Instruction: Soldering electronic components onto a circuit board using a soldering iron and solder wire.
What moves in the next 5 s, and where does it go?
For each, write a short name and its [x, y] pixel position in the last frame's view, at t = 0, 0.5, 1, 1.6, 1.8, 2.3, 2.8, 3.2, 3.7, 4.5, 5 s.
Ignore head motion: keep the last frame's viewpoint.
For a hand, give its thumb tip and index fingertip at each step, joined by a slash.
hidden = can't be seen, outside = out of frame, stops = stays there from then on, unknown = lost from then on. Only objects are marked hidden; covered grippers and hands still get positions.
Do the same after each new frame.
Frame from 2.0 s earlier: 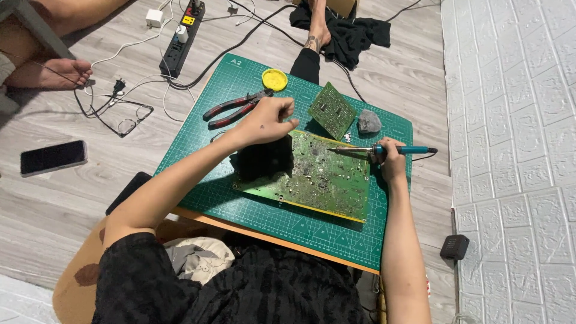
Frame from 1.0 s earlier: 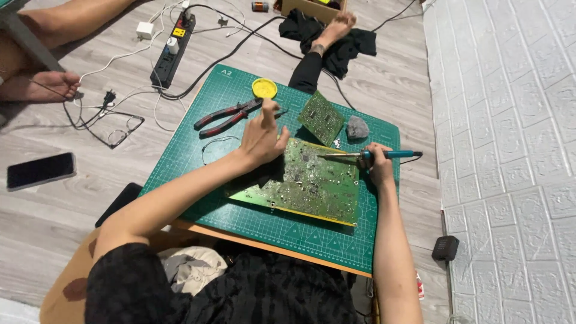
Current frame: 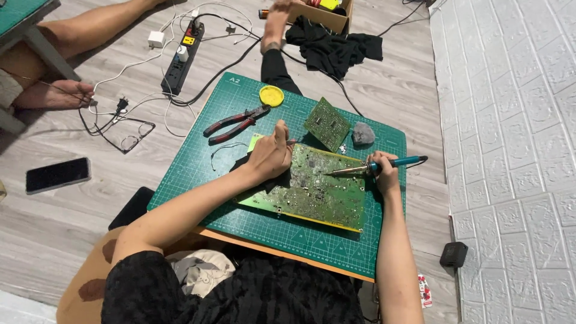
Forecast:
metal tweezers: [292, 142] [296, 144] [297, 145] [298, 145] [298, 145] [297, 144] [298, 143] [297, 141] [273, 104] [278, 124] [285, 159]
left hand: [291, 141]/[287, 139] [289, 147]/[287, 138] [291, 149]/[288, 138] [291, 150]/[289, 139] [291, 150]/[290, 139] [291, 148]/[292, 139] [291, 151]/[296, 139] [291, 149]/[298, 136] [270, 108]/[277, 100] [277, 119]/[276, 113] [282, 161]/[287, 155]

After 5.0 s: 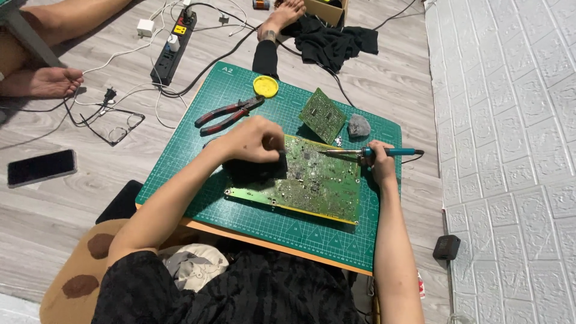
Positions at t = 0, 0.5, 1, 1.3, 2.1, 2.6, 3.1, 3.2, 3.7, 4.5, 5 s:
metal tweezers: [280, 151] [278, 160] [279, 161] [276, 144] [270, 105] [268, 104] [271, 104] [270, 105] [289, 169] [295, 151] [291, 134]
left hand: [277, 153]/[282, 147] [271, 164]/[274, 161] [270, 164]/[273, 161] [274, 133]/[282, 132] [271, 104]/[271, 104] [268, 102]/[268, 101] [272, 104]/[271, 101] [270, 104]/[269, 102] [278, 170]/[282, 170] [285, 152]/[293, 150] [282, 139]/[283, 133]

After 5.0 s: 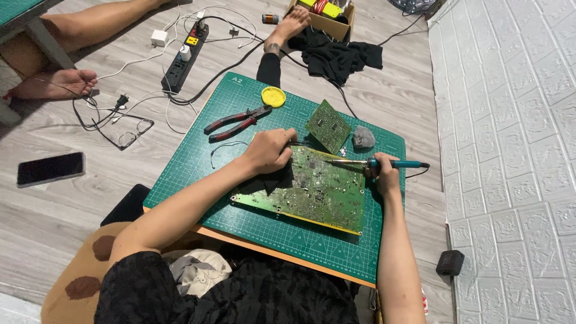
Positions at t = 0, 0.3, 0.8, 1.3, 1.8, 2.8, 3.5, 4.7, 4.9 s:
left hand: [289, 148]/[290, 143] [289, 152]/[294, 144] [291, 153]/[295, 145] [292, 154]/[295, 145] [293, 152]/[295, 144] [293, 152]/[294, 144] [293, 153]/[295, 144] [296, 138]/[302, 137] [298, 149]/[298, 145]

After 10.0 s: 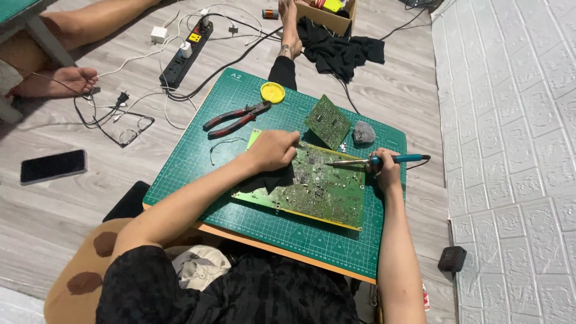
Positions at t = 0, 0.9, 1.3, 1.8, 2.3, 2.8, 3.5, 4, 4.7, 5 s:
metal tweezers: [298, 144] [302, 149] [302, 149] [302, 148] [302, 148] [302, 148] [295, 170] [294, 172] [299, 158] [301, 153]
left hand: [291, 147]/[294, 144] [292, 148]/[293, 145] [292, 149]/[293, 145] [293, 148]/[294, 145] [292, 148]/[294, 145] [292, 149]/[294, 144] [287, 166]/[287, 163] [288, 166]/[283, 163] [286, 123]/[291, 127] [292, 155]/[294, 153]

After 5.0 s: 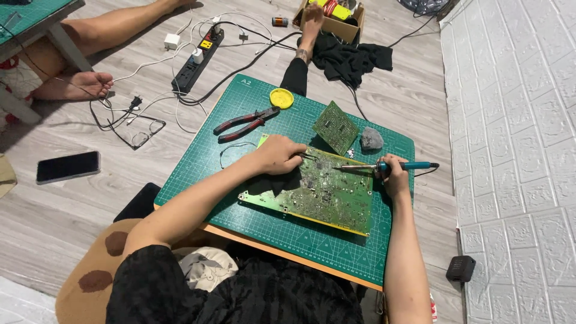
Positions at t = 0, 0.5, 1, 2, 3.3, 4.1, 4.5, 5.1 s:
metal tweezers: [306, 156] [306, 158] [306, 158] [317, 160] [305, 159] [304, 158] [305, 158] [306, 153]

